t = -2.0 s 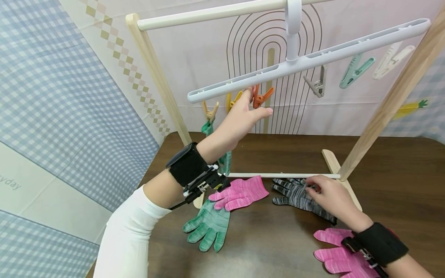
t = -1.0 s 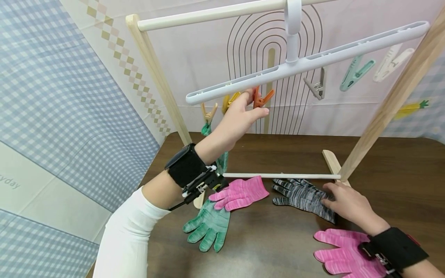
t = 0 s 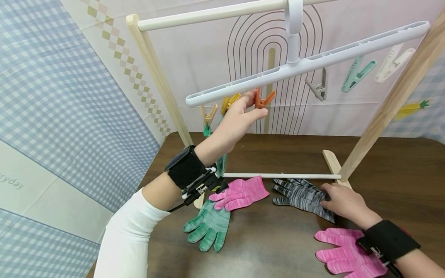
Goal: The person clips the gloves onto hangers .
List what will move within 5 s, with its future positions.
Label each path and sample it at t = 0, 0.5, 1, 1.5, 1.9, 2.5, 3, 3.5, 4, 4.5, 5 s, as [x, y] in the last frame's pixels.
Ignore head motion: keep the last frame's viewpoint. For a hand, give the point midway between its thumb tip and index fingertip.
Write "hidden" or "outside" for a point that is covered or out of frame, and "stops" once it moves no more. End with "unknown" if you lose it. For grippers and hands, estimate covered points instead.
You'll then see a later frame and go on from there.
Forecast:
black and gray striped glove: [305, 196] [305, 196] [303, 197] [302, 197] [303, 196] [307, 194] [311, 196] [310, 194] [312, 188] stops
right hand: [322, 197] [322, 196] [319, 193] [320, 196] [319, 188] [319, 181] [322, 179] [322, 177] [325, 177] [320, 179] [321, 177]

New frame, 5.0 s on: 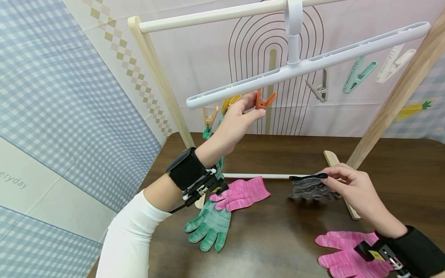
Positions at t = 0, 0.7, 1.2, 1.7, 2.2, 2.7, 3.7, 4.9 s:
black and gray striped glove: [311, 188] [311, 183] [306, 177] [302, 173] [297, 169] [295, 168] [290, 167] [282, 162]
left hand: [262, 100] [262, 101] [262, 101] [262, 100] [262, 98] [264, 91] [267, 94] [267, 95]
right hand: [322, 177] [324, 169] [321, 164] [317, 159] [313, 154] [309, 154] [304, 154] [295, 149]

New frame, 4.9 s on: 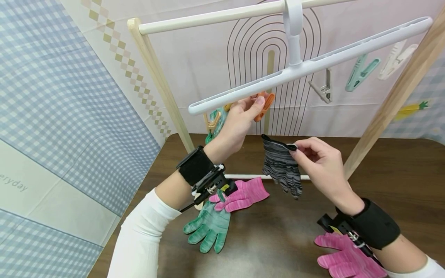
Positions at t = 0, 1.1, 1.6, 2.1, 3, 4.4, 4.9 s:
black and gray striped glove: [282, 164] [273, 156] [269, 153] [265, 153] [266, 152] [264, 147] [264, 148]
right hand: [296, 150] [287, 141] [284, 138] [279, 137] [278, 133] [278, 126] [278, 127]

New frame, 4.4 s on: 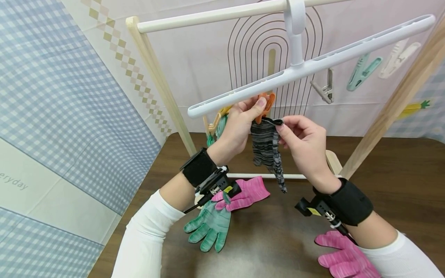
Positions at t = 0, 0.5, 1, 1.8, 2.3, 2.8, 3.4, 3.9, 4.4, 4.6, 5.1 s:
orange clothespin: [266, 107] [266, 106] [266, 106] [265, 102] [264, 101] [263, 100] [263, 100] [262, 100] [263, 100] [262, 100] [259, 100]
right hand: [279, 125] [280, 126] [280, 128] [284, 135] [288, 143] [293, 149] [301, 159] [304, 162] [309, 167] [311, 169] [313, 173]

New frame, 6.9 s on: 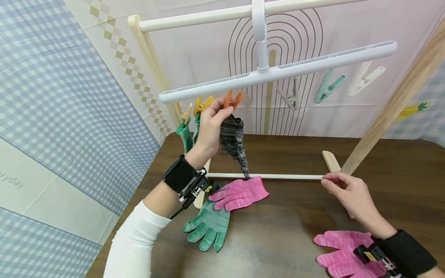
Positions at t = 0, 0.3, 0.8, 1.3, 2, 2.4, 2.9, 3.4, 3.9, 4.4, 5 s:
orange clothespin: [232, 100] [231, 101] [231, 101] [230, 101] [232, 102] [242, 102] stops
left hand: [235, 104] [234, 104] [234, 104] [232, 103] [229, 104] [230, 108] [235, 114] [238, 116] [240, 122] [241, 126] [241, 129]
right hand: [323, 180] [328, 184] [333, 189] [333, 193] [334, 196] [333, 197] [333, 199] stops

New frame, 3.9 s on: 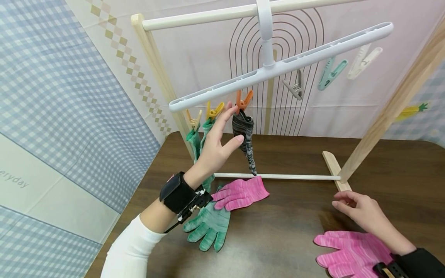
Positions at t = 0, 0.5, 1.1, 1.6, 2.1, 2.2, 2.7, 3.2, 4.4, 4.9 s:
left hand: [240, 121] [241, 125] [242, 128] [245, 130] [260, 127] [264, 127] [270, 120] [277, 111] [288, 102] [290, 95]

